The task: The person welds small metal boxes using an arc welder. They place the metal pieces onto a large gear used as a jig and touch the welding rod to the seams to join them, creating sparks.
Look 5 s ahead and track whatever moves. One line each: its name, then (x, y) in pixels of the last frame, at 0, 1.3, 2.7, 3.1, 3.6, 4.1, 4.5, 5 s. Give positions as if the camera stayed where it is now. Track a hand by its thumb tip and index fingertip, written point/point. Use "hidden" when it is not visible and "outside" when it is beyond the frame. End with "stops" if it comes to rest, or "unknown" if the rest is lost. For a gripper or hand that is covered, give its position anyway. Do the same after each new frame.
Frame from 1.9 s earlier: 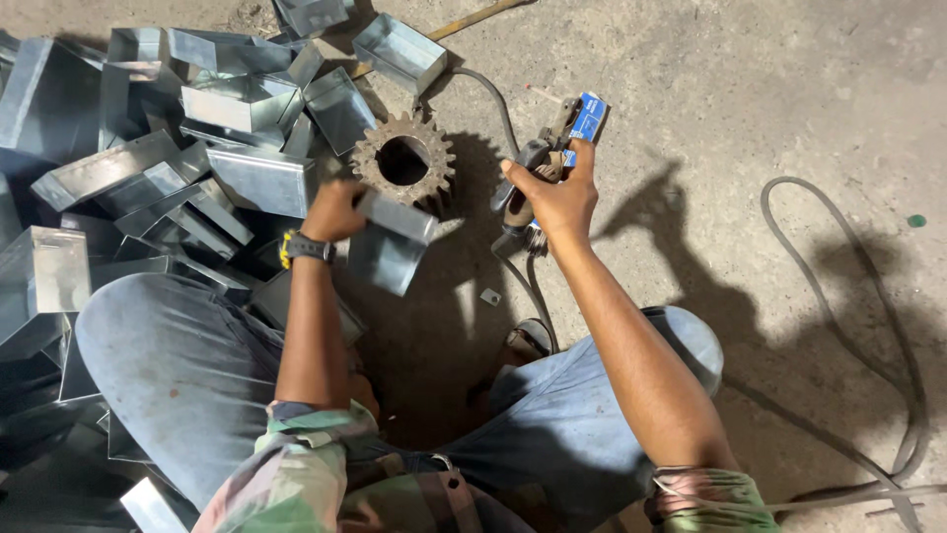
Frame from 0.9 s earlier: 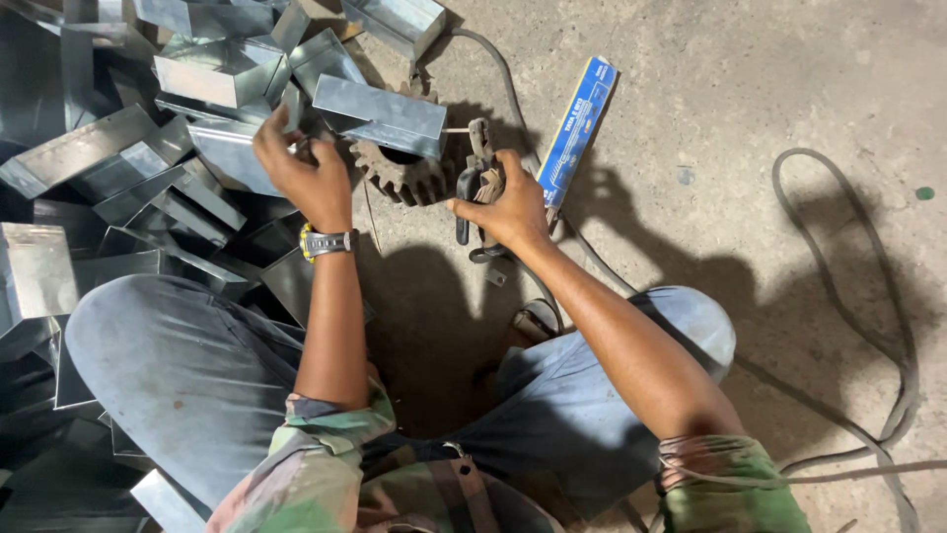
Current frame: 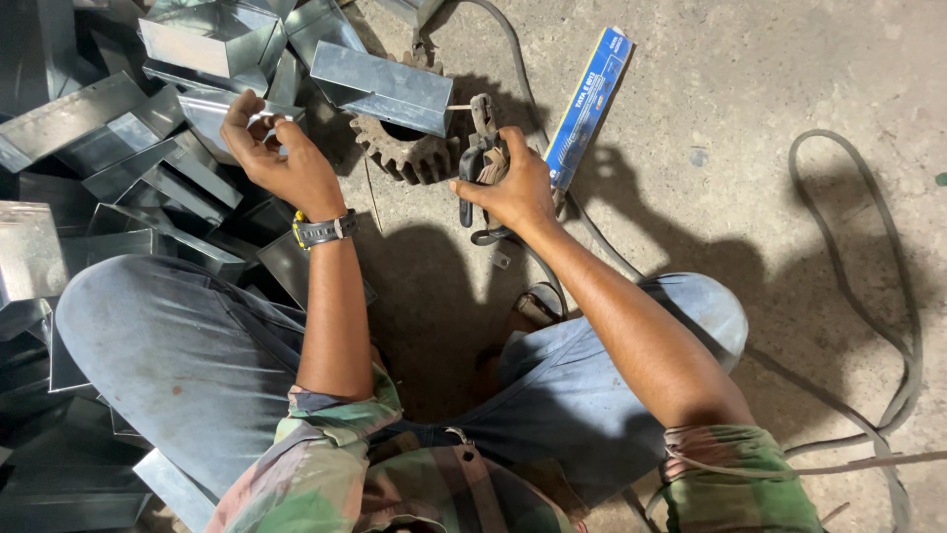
welding electrode holder with rod: (482, 157) (479, 161) (484, 159) (487, 160) (482, 165) (492, 152) (501, 149) (495, 156)
small folded sheet-metal box: (382, 89) (382, 89) (382, 89) (382, 89) (382, 89) (374, 96) (375, 89) (388, 118)
left hand: (279, 123)/(252, 95) (290, 130)/(266, 98) (312, 126)/(315, 96) (311, 126)/(316, 98) (312, 133)/(316, 104) (351, 94)/(338, 100) (369, 54)/(355, 35) (399, 81)/(397, 70)
right hand: (455, 187)/(501, 134) (455, 195)/(499, 134) (456, 189)/(493, 147) (460, 189)/(489, 149) (453, 190)/(488, 149) (461, 175)/(501, 135) (465, 171)/(525, 137) (462, 179)/(517, 137)

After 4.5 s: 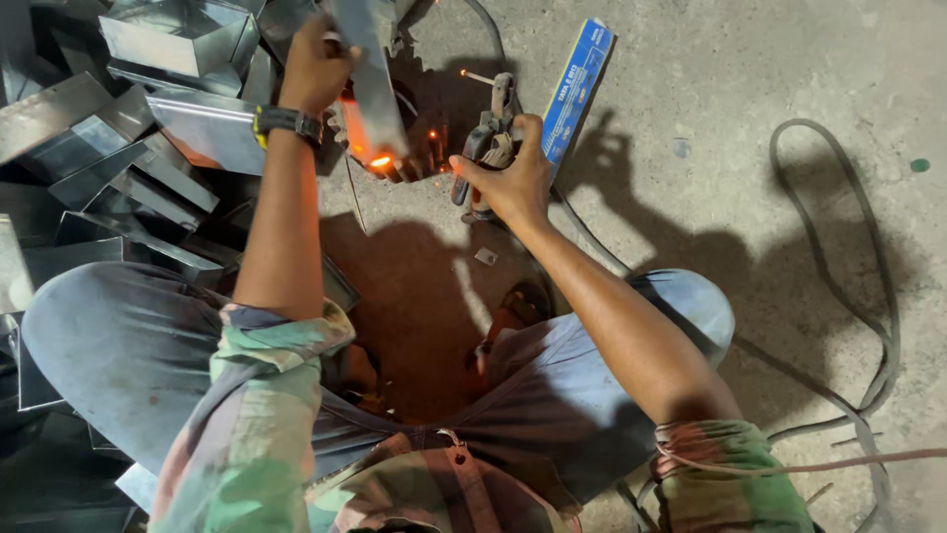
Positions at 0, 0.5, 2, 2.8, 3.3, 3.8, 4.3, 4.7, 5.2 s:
welding electrode holder with rod: (491, 139) (485, 146) hidden (490, 142) (482, 147) (482, 154) stops
small folded sheet-metal box: (364, 81) (377, 110) hidden (380, 135) (388, 140) (379, 93) stops
left hand: (357, 46)/(342, 27) (388, 72)/(385, 61) (308, 48)/(304, 51) (394, 173)/(396, 159) (357, 96)/(362, 103) (358, 82)/(359, 91) (297, 107)/(287, 107) (288, 117)/(273, 112) (300, 119)/(288, 117)
right hand: (456, 161)/(515, 127) (453, 170)/(507, 127) (459, 172)/(497, 134) (457, 162)/(511, 127) (451, 172)/(505, 126) (451, 179)/(499, 134) (450, 178)/(498, 132) (454, 180)/(495, 140) (465, 184)/(501, 127)

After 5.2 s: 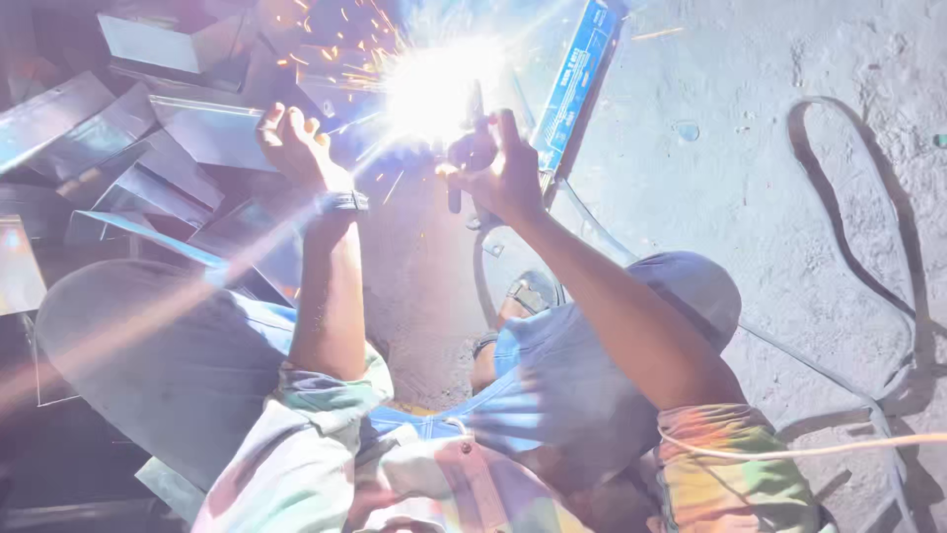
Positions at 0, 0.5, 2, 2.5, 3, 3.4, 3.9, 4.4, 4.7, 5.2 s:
welding electrode holder with rod: (473, 147) (486, 133) (472, 148) (477, 154) (498, 122) (535, 100) (546, 103) (556, 116) (547, 107) (527, 105)
small folded sheet-metal box: (367, 86) (366, 83) (373, 115) (373, 115) (373, 115) (365, 122) (389, 172) hidden hidden hidden
small folded sheet-metal box: (286, 261) (286, 261) (286, 261) (286, 261) (286, 261) (286, 261) (286, 261) (286, 261) (286, 261) (272, 278)
left hand: (293, 112)/(281, 110) (340, 70)/(324, 57) (288, 19)/(279, 24) (291, 26)/(286, 36) (314, 33)/(309, 19) (377, 116)/(364, 62) (382, 180)/(378, 155) outside (336, 187)/(311, 184) (341, 240)/(326, 244)
right hand: (460, 175)/(497, 115) (454, 153)/(504, 115) (445, 172)/(491, 127) (448, 174)/(491, 134) (470, 138)/(523, 96) (504, 102)/(564, 83) (520, 105)/(583, 88) (531, 114)/(589, 99) (519, 106)/(580, 83) (503, 98)/(562, 71)

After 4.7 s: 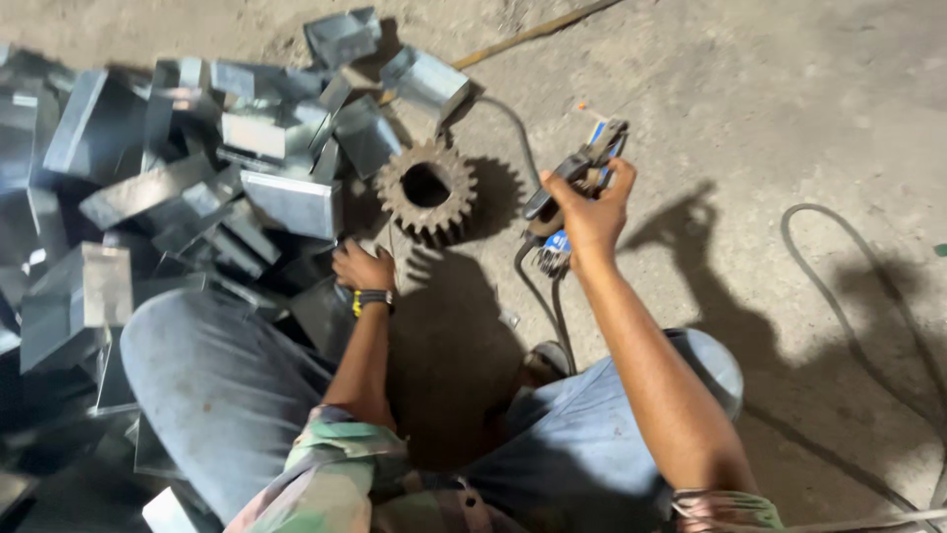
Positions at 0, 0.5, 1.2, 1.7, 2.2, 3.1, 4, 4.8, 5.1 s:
welding electrode holder with rod: (571, 178) (553, 175) (516, 189) (509, 193) (509, 195) (507, 204) (518, 186) (507, 196) (504, 201)
small folded sheet-metal box: (323, 312) (322, 310) (405, 153) (428, 138) (428, 138) (428, 138) (427, 137) (430, 146) (430, 146)
left hand: (374, 242)/(353, 238) (372, 292)/(358, 294) (397, 137)/(390, 132) (370, 164)/(374, 171) (353, 173)/(342, 172) (361, 182)/(351, 181) (428, 120)/(425, 114) (371, 120)/(375, 107) (361, 118)/(364, 103)
right hand: (546, 175)/(600, 160) (533, 169)/(585, 149) (491, 202)/(536, 167) (484, 212)/(526, 175) (483, 211)/(520, 179) (482, 220)/(522, 189) (488, 201)/(533, 175) (480, 216)/(523, 181) (481, 218)/(520, 185)

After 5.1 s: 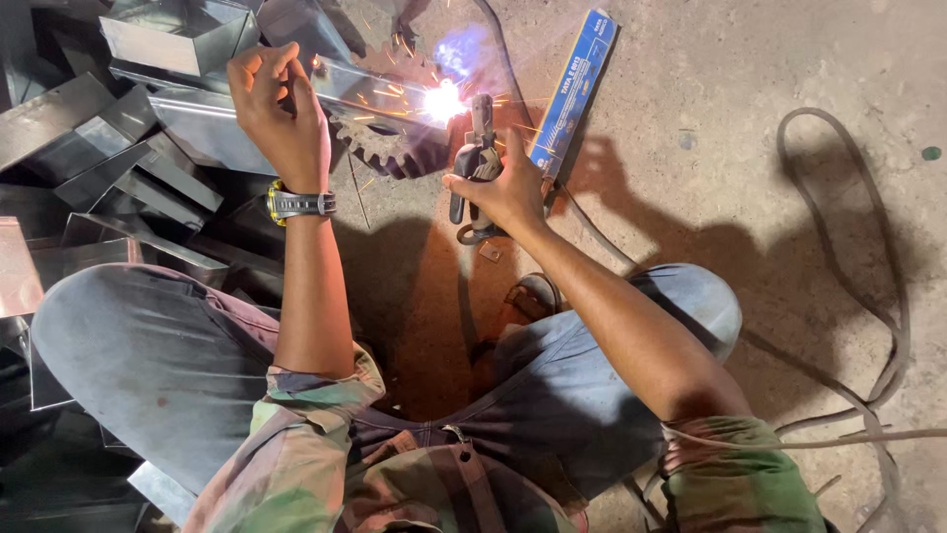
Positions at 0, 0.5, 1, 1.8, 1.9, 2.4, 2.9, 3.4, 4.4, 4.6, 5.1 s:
small folded sheet-metal box: (382, 98) (382, 98) (382, 109) (377, 128) (381, 125) (382, 87) (382, 80) (382, 80) (381, 88) (386, 108) (378, 118)
left hand: (292, 66)/(294, 47) (310, 69)/(311, 51) (375, 82)/(358, 43) (400, 145)/(396, 139) (367, 97)/(379, 114) (361, 68)/(365, 69) (315, 76)/(309, 88) (286, 91)/(271, 94) (365, 54)/(358, 40) (387, 64)/(381, 60) (392, 79)/(385, 62)

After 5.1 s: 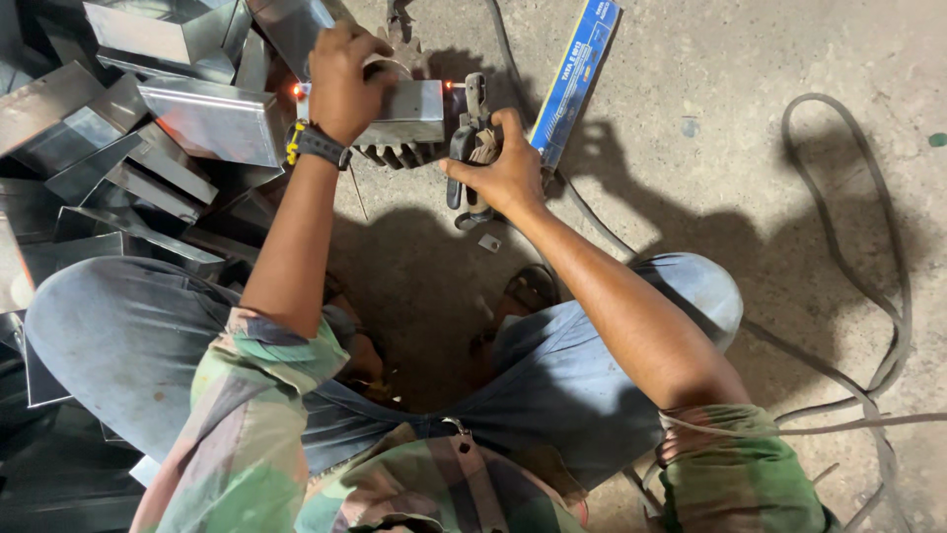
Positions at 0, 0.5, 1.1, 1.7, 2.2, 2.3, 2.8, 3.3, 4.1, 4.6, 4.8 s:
welding electrode holder with rod: (472, 141) (469, 145) (468, 148) (484, 154) (478, 142) (475, 144) (472, 148) (470, 148) (518, 111) (544, 115) (557, 133)
small folded sheet-metal box: (376, 111) (375, 118) (375, 118) (373, 116) (371, 121) (371, 120) (373, 116) (373, 116) (369, 123) (381, 177) outside
left hand: (389, 71)/(383, 54) (306, 17)/(296, 19) (325, 36)/(310, 34) (373, 125)/(376, 94) (364, 120)/(373, 91) (362, 107)/(368, 81) (320, 46)/(321, 34) (323, 46)/(321, 39) (370, 114)/(361, 69) (371, 183)/(374, 162) (321, 47)/(316, 9)
right hand: (443, 166)/(491, 126) (440, 170)/(480, 124) (441, 178)/(482, 129) (468, 137)/(477, 135) (448, 160)/(482, 133) (447, 165)/(483, 137) (447, 169)/(474, 138) (449, 169)/(474, 141) (497, 105)/(513, 100) (529, 104)/(549, 100) (552, 113)/(571, 108)

